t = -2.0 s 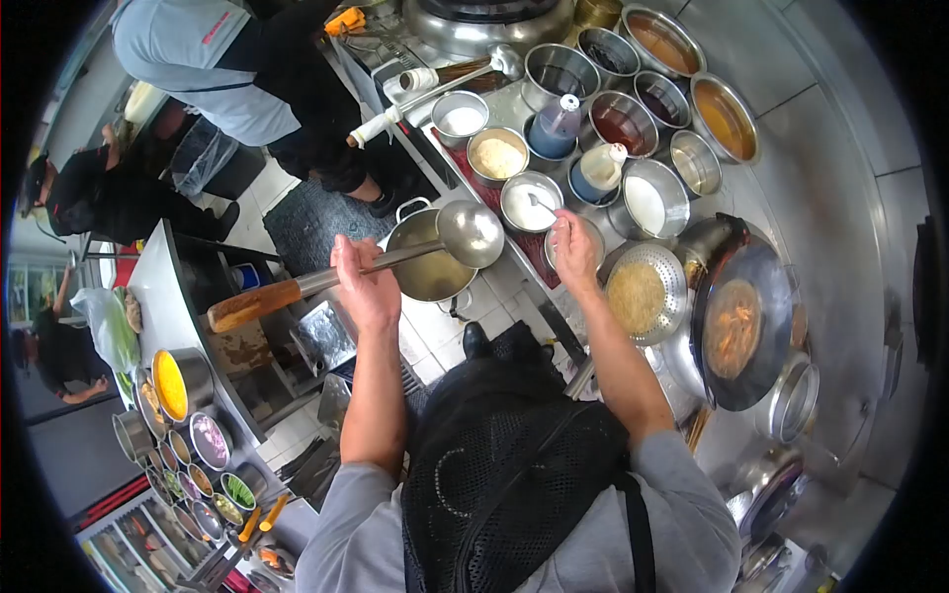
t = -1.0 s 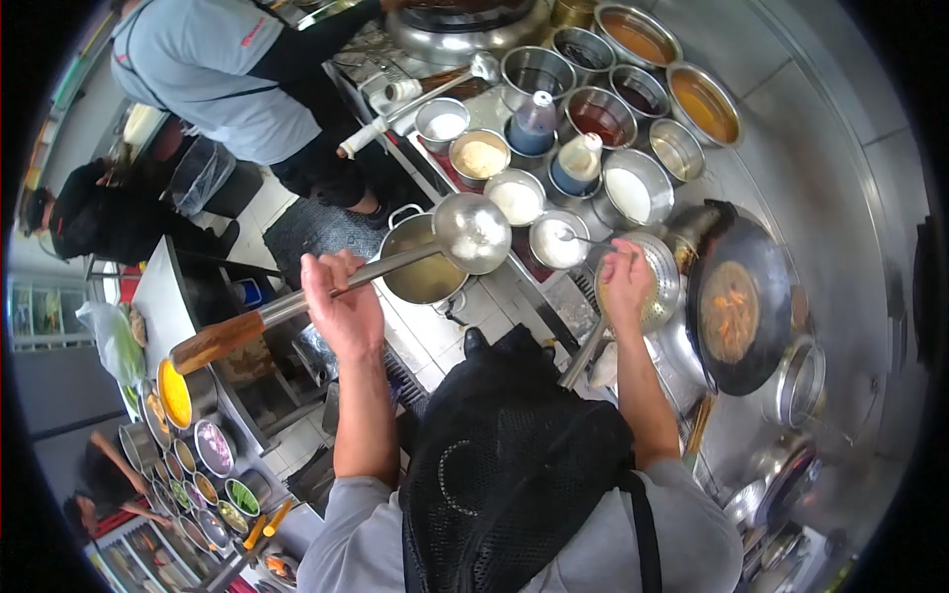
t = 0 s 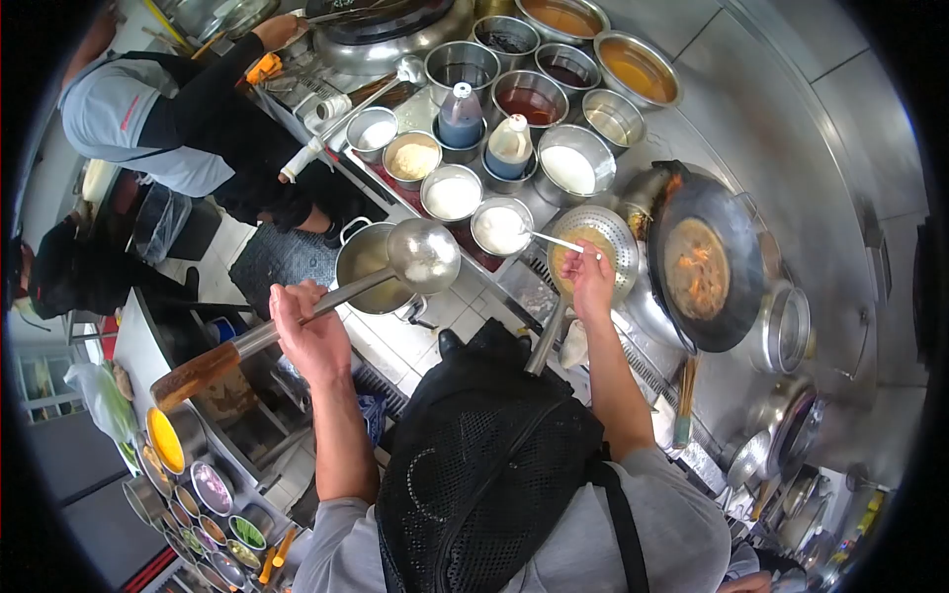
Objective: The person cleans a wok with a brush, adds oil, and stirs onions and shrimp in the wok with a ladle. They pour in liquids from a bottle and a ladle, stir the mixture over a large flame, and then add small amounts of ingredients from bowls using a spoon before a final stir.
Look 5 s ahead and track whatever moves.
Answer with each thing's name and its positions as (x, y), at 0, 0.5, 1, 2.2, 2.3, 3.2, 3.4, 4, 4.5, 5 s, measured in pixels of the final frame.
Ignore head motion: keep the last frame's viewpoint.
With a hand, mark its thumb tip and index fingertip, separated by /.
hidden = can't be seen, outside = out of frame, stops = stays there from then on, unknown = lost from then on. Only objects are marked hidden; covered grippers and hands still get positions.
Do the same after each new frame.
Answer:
long steel ladle with wooden handle: (329, 301) (360, 284) (333, 302) (271, 342) (269, 339) (260, 261) (259, 266) (259, 308) (769, 344) (742, 345)
small metal seasoning spoon: (555, 240) (553, 235) (519, 228) (419, 165) (421, 164) (457, 153) (445, 177) hidden hidden hidden
left hand: (273, 287)/(294, 309) (305, 264)/(323, 283) (279, 286)/(300, 307) (221, 348)/(241, 361) (219, 343)/(240, 356) (222, 247)/(239, 261) (215, 258)/(233, 271) (234, 281)/(253, 293) (709, 336)/(741, 320) (641, 396)/(650, 384)
right hand: (590, 242)/(578, 237) (589, 240)/(578, 236) (550, 228)/(542, 224) (441, 154)/(438, 155) (447, 154)/(443, 155) (497, 149)/(490, 147) (460, 152)/(458, 147) (462, 353)/(423, 311) (753, 386)/(746, 376) (729, 380)/(737, 365)

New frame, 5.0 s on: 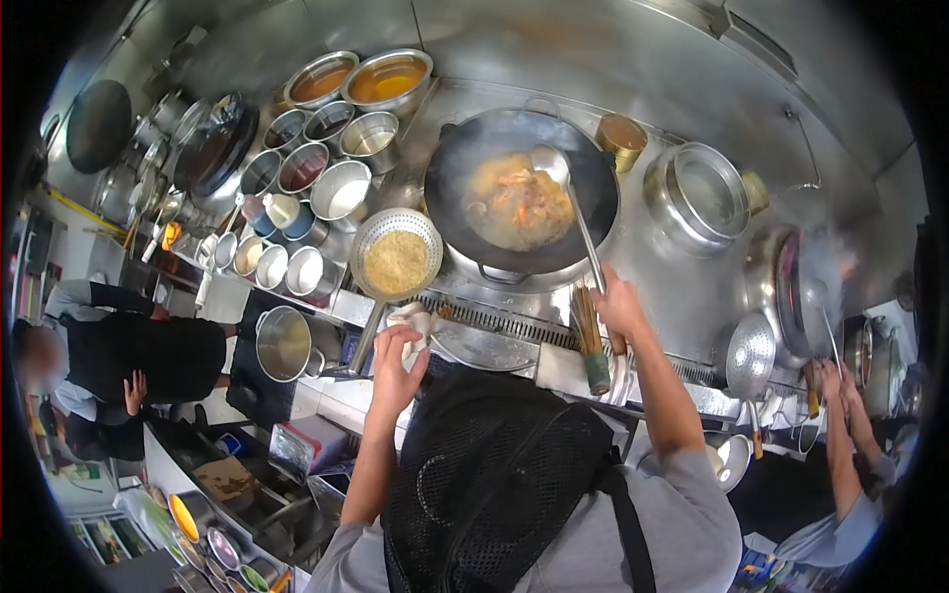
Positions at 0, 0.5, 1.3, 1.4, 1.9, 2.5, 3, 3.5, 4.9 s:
long steel ladle with wooden handle: (586, 240) (554, 279) (551, 264) (539, 272) (579, 226) (557, 253) (647, 273) (575, 246) (587, 239)
left hand: (425, 351)/(417, 335) (462, 345)/(459, 329) (422, 325)/(424, 308) (421, 321)/(424, 304) (508, 295)/(513, 276) (508, 277)/(509, 274) (503, 283)/(509, 273) (488, 312)/(499, 278) (486, 316)/(499, 276)
right hand: (595, 287)/(599, 265) (572, 297)/(559, 295) (572, 282)/(561, 284) (552, 296)/(546, 291) (578, 274)/(590, 244) (602, 305)/(586, 273) (696, 327)/(685, 285) (599, 299)/(602, 267) (593, 297)/(605, 269)

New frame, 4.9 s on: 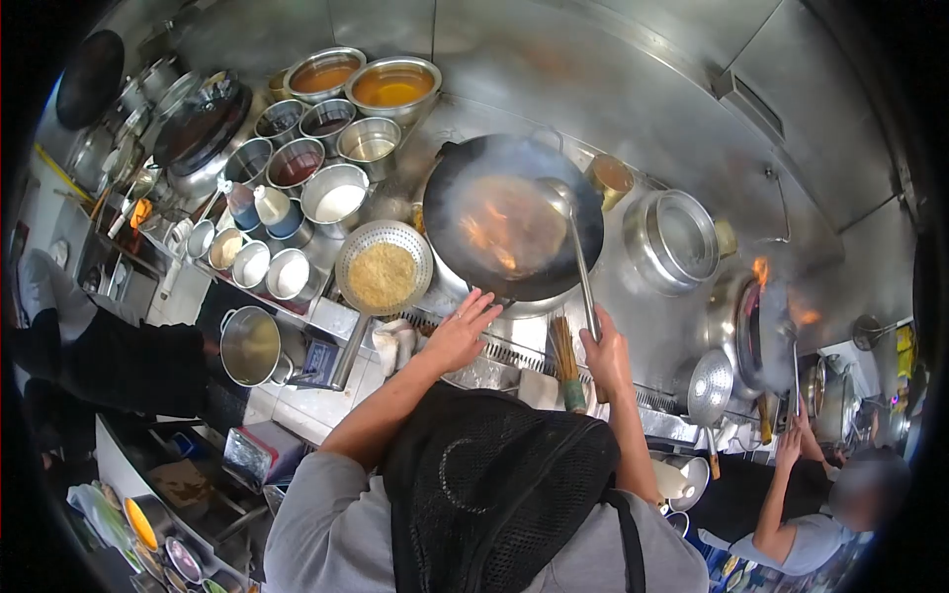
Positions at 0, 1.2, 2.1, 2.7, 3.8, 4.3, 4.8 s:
long steel ladle with wooden handle: (581, 274) (603, 301) (599, 352) (599, 363) stops
left hand: (481, 339)/(498, 302) (482, 339)/(499, 307) (479, 348)/(486, 324) (486, 479)/(507, 436) outside (343, 516)/(340, 511) (340, 436)/(340, 431)
right hand: (586, 330)/(598, 304) (606, 362)/(618, 337) (589, 409)/(597, 389) (574, 458)/(559, 445) outside/(304, 583) (523, 489)/(523, 494) (515, 473)/(516, 470)

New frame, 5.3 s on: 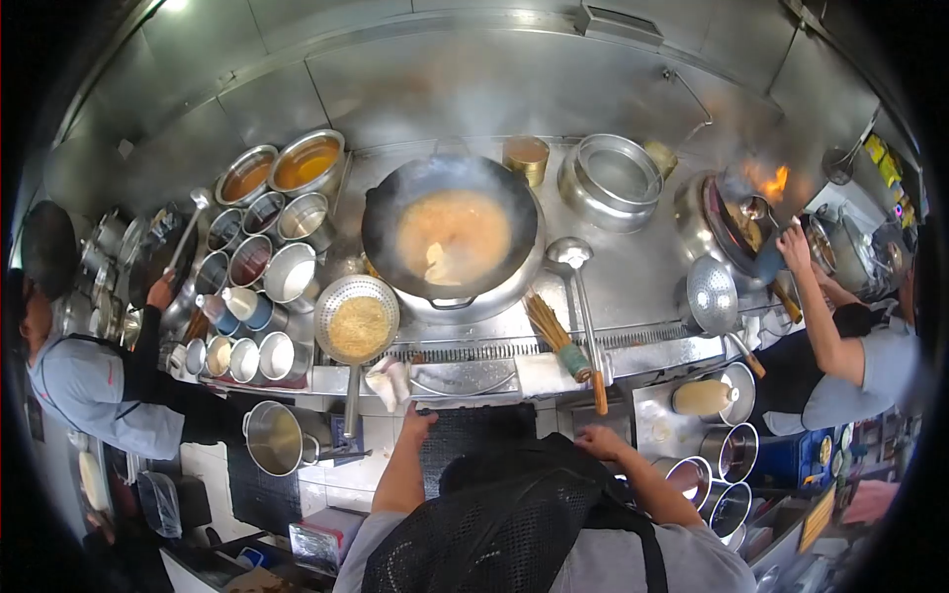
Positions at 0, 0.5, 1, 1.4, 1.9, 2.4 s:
white towel with pink stripes: (466, 402) (458, 414) (456, 414) (454, 423) (460, 446) (461, 427)
left hand: (439, 414)/(419, 398) (441, 411)/(440, 407) (441, 418)/(444, 409) (432, 406)/(436, 402) (463, 425)/(473, 425) (448, 420)/(449, 407)
right hand: (575, 440)/(578, 430) (475, 447)/(483, 434) (449, 440)/(463, 433) (441, 449)/(448, 446) (452, 402)/(452, 404) (439, 428)/(433, 423)

